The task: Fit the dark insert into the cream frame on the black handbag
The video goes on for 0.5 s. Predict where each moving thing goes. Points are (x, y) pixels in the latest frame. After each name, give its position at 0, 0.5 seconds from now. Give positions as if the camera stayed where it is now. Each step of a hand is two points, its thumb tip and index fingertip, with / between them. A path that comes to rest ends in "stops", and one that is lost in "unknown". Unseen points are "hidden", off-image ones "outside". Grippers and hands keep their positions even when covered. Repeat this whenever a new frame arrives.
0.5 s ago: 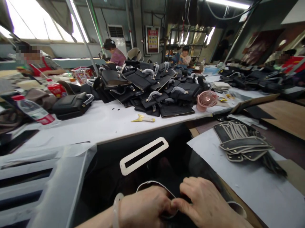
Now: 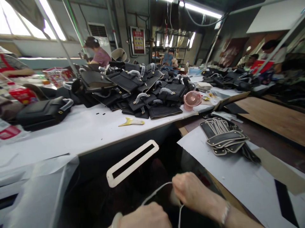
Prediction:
black handbag: (164, 206) (184, 203)
right hand: (176, 185)/(177, 190) (178, 172)/(183, 180)

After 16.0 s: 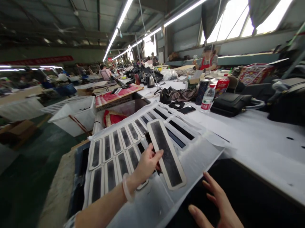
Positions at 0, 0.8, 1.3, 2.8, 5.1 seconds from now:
dark insert panel with pale border: (166, 153) hidden hidden hidden outside

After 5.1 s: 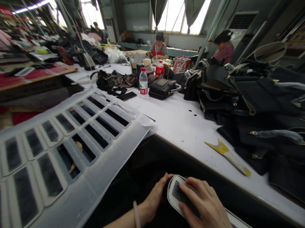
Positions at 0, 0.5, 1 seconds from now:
black handbag: (176, 212) (170, 186) (171, 197)
dark insert panel with pale border: (186, 199) (182, 195) (179, 191)

